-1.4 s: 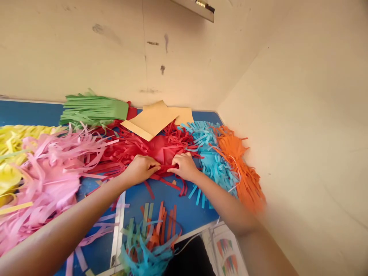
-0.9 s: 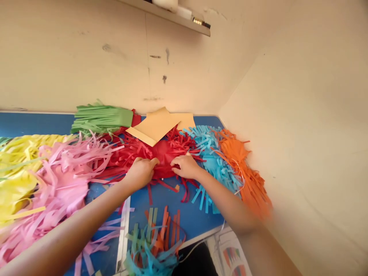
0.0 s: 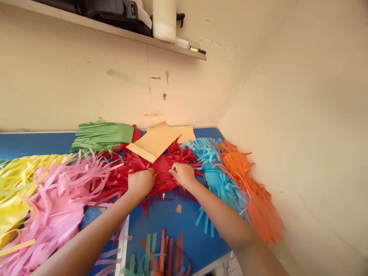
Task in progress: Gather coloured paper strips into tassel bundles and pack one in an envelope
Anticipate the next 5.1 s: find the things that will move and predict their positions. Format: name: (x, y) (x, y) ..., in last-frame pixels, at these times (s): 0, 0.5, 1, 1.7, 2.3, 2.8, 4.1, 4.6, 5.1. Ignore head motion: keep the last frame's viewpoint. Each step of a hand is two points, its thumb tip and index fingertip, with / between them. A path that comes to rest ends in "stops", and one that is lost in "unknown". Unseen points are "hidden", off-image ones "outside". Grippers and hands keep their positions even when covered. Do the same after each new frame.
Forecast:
red fringed paper tassel: (163, 172) (169, 180) (160, 178) (160, 179) (161, 175) (162, 173) (163, 177) stops
left hand: (155, 173)/(150, 176) (161, 184)/(158, 183) (155, 182)/(154, 184) (151, 182)/(151, 188) (152, 174)/(147, 181) (152, 175)/(154, 178) (152, 180)/(157, 182) (151, 179)/(150, 182) (152, 177)/(148, 182)
right hand: (170, 170)/(173, 172) (173, 192)/(180, 188) (166, 183)/(166, 182) (171, 181)/(168, 180) (169, 168)/(173, 172) (169, 171)/(170, 172) (171, 174)/(170, 176) (173, 175)/(173, 176) (172, 172)/(175, 173)

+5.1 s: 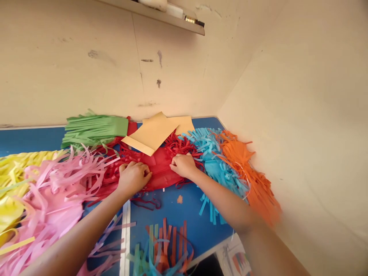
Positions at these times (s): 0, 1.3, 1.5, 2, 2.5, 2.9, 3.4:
left hand: (150, 170)/(147, 175) (158, 170)/(162, 169) (153, 174)/(157, 175) (155, 170)/(154, 173) (158, 170)/(160, 175) (156, 159)/(159, 161) unknown
right hand: (171, 164)/(174, 165) (167, 165)/(166, 166) (170, 166)/(171, 169) (171, 164)/(172, 166) (167, 166)/(170, 169) (163, 174)/(161, 169) (166, 172)/(166, 167)

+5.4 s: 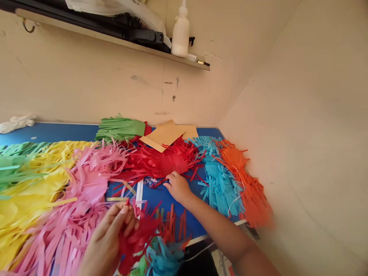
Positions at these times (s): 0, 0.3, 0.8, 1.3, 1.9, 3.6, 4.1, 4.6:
red fringed paper tassel: (137, 230) (146, 221) (161, 216) (157, 218) (157, 220) hidden hidden hidden
white string: (236, 200) (236, 200) (236, 200) (236, 200) (236, 200) (240, 197) (234, 196) (227, 231)
left hand: (124, 205)/(126, 215) (150, 206)/(148, 212) (166, 204)/(166, 204) (167, 208)/(167, 210) (169, 213)/(167, 206) unknown
right hand: (167, 182)/(166, 180) (176, 181)/(172, 178) (173, 206)/(175, 201) (173, 206)/(177, 204) (175, 208)/(176, 208) (236, 169)/(234, 168) (239, 166)/(238, 166) (212, 186)/(210, 191)

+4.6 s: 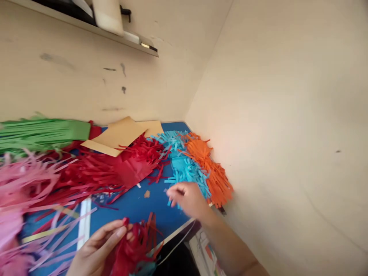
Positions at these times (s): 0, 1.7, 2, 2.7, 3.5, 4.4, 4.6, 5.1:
red fringed paper tassel: hidden (115, 262) (118, 265) (125, 273) stops
pink fringed paper sheet: (9, 219) (9, 219) (9, 219) (9, 219) outside outside outside outside
white string: (181, 234) (179, 214) (192, 206) (200, 174) stops
right hand: (172, 186)/(171, 192) (206, 169)/(206, 176) (202, 160)/(204, 158) (26, 265)/(34, 252) (5, 235)/(12, 216) outside outside outside

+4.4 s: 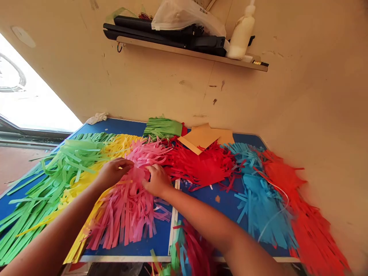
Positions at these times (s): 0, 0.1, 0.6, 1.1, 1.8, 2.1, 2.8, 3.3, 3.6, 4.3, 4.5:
pink fringed paper sheet: (138, 170) (137, 167) (113, 151) (182, 167) (206, 197) (203, 205) (205, 208) (208, 201) (207, 201) (213, 199) (211, 199)
left hand: (133, 164)/(134, 166) (134, 163)/(134, 162) (92, 129)/(86, 134) (176, 183)/(181, 175) (189, 209)/(202, 203) (161, 199)/(168, 189) (188, 196)/(187, 187) (196, 205)/(192, 206) (195, 199)/(189, 205) (198, 198)/(199, 198) (203, 205)/(201, 207)
right hand: (141, 181)/(143, 171) (130, 190)/(132, 175) (123, 209)/(132, 189) (182, 167)/(170, 168) (209, 211)/(203, 201) (217, 222)/(210, 219) (213, 221)/(210, 216) (217, 202)/(219, 204) (212, 197)/(214, 199) (219, 196)/(217, 192) (217, 209)/(210, 202)

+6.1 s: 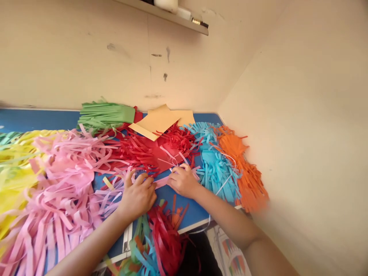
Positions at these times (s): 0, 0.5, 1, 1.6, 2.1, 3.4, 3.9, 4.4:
pink fringed paper sheet: (162, 182) (163, 185) (163, 185) (163, 183) (164, 182) (165, 185) (156, 196) (139, 220)
left hand: (154, 187)/(157, 187) (150, 191)/(155, 191) (151, 187)/(148, 192) (148, 183)/(144, 191) (158, 185)/(159, 186) (158, 189)/(164, 187) (145, 202)/(155, 200) (133, 211)/(137, 207)
right hand: (167, 183)/(169, 184) (171, 182)/(170, 184) (175, 179)/(179, 181) (176, 178)/(177, 179) (168, 179)/(169, 182) (170, 184)/(170, 185) (151, 198)/(157, 208) (129, 206)/(134, 202)

